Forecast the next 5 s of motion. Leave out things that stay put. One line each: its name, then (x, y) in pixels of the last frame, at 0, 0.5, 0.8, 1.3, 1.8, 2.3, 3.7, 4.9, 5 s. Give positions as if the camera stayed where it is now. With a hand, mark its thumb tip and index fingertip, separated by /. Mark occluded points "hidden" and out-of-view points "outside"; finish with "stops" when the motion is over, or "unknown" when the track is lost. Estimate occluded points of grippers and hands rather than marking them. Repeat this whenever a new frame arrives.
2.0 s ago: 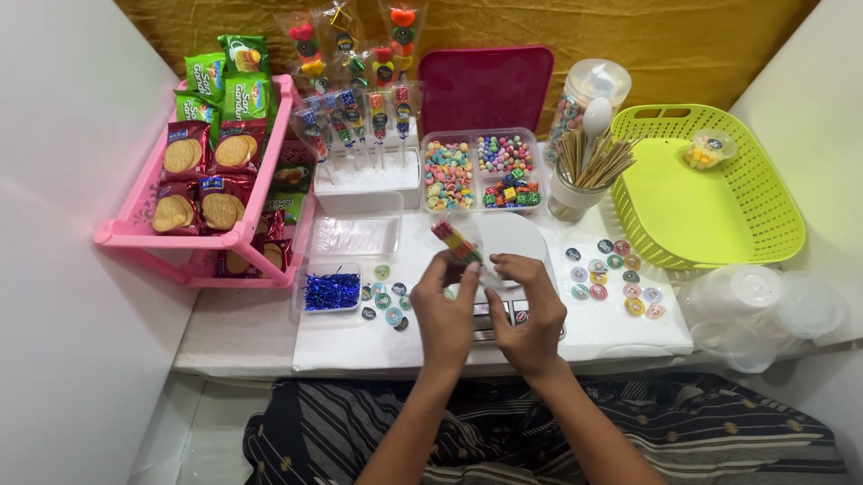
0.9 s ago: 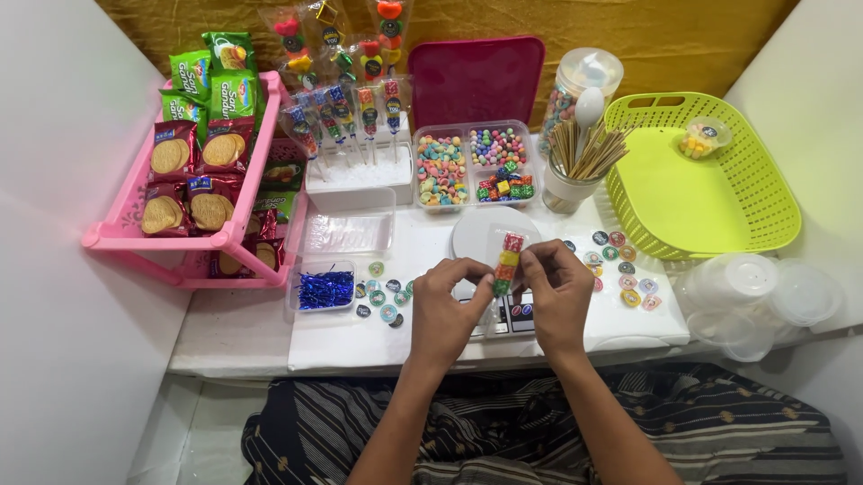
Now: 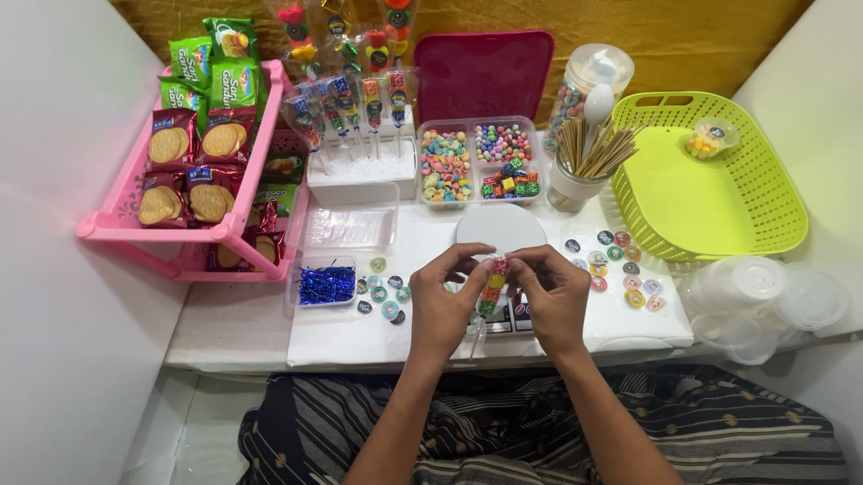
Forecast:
plastic-wrapped skewer of colorful cube beads: (492, 288) (489, 293) (489, 297) (480, 301) (490, 289) (491, 282) (496, 275) (496, 250) (500, 250)
right hand: (512, 258)/(504, 259) (511, 264)/(500, 255) (507, 267)/(496, 262) (503, 275)/(493, 269) (514, 264)/(502, 257) (515, 260)/(508, 250) (514, 256)/(512, 263) (504, 258)/(504, 256) (506, 257)/(507, 255)

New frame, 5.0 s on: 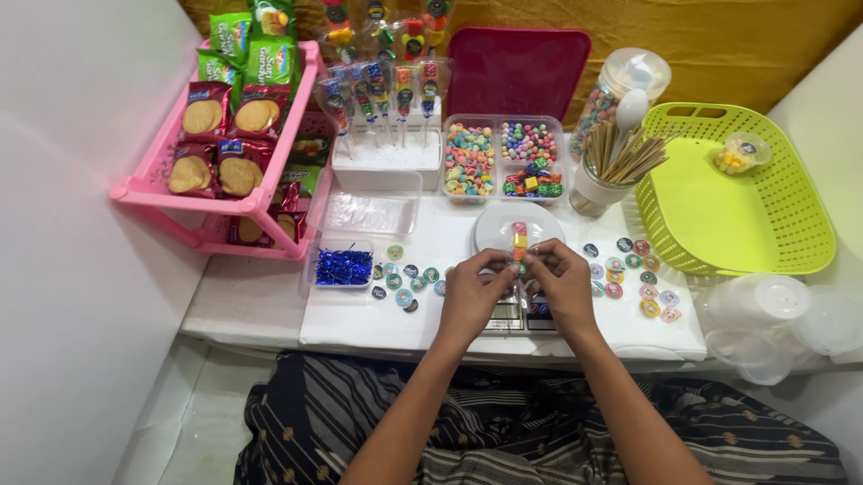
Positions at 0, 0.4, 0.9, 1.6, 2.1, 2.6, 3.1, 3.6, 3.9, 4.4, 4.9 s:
round black sticker: hidden (450, 318) (450, 318) (450, 318) (450, 318) (447, 311) (510, 264) (523, 254) stops
left hand: (516, 271)/(514, 261) (437, 290)/(442, 280) (439, 321)/(438, 306) (451, 320)/(438, 318) (445, 314)/(443, 318) (443, 307)/(439, 313) (501, 264)/(498, 269) (515, 252)/(513, 259) (514, 254)/(514, 260) (519, 258)/(513, 255) (522, 259)/(515, 260)
right hand: (526, 257)/(527, 255) (530, 256)/(530, 256) (534, 253)/(531, 257) (534, 252)/(528, 258) (532, 252)/(527, 257) (532, 253)/(526, 258) (523, 260)/(524, 260) (520, 264)/(525, 271) stops

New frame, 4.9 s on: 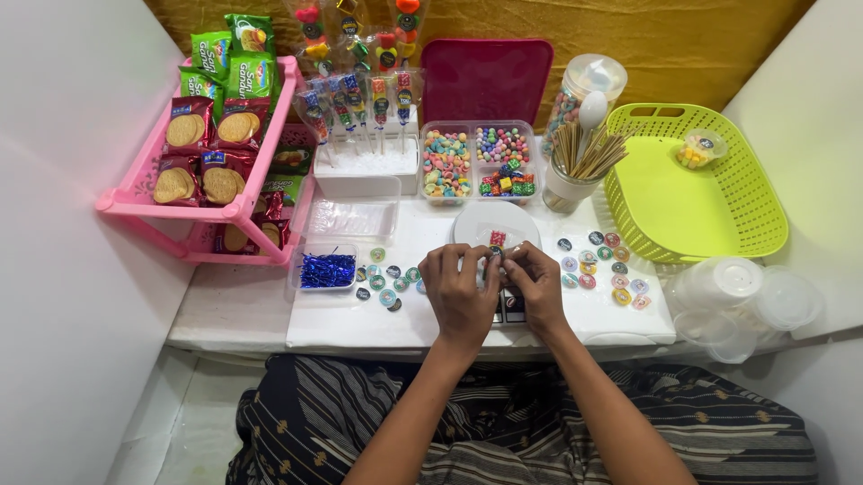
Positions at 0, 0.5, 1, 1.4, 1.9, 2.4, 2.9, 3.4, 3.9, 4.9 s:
plastic-wrapped skewer of colorful cube beads: (495, 256) (497, 259) (499, 264) (500, 267) (497, 268) (498, 270) (493, 270) (494, 269) (493, 271) (512, 254)
round black sticker: (495, 252) (500, 255) (503, 259) (503, 262) (497, 263) (496, 263) (493, 266) hidden hidden (515, 250)
left hand: (497, 254)/(489, 255) (500, 258)/(496, 255) (498, 262)/(501, 251) (499, 266)/(502, 258) (493, 263)/(490, 249) (497, 265)/(472, 227) (492, 266)/(472, 233) (495, 262)/(491, 254) (493, 261)/(492, 264) (506, 286)/(497, 267)
right hand: (504, 262)/(503, 270) (506, 263)/(506, 271) (511, 263)/(509, 271) (507, 261)/(510, 272) (503, 260)/(507, 260) (502, 258)/(506, 256) (500, 259)/(502, 259) (501, 260)/(500, 249) (503, 261)/(501, 249) (530, 250)/(531, 232)

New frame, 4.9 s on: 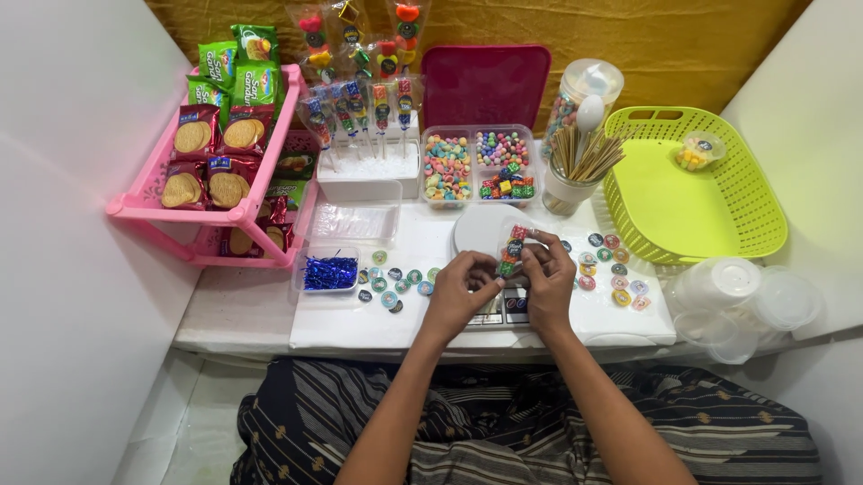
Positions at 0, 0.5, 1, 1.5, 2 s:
plastic-wrapped skewer of colorful cube beads: (511, 253) (511, 256) (358, 122) (315, 112) (315, 114)
round black sticker: (514, 249) (512, 251) (357, 116) hidden hidden
left hand: (505, 285)/(496, 267) (507, 298)/(499, 294) (377, 162)/(377, 155) (345, 146)/(343, 139) (342, 151)/(341, 146)
right hand: (529, 249)/(529, 232) (527, 250)/(532, 232) (538, 242)/(527, 228) (547, 243)/(529, 231) (548, 244)/(529, 233)

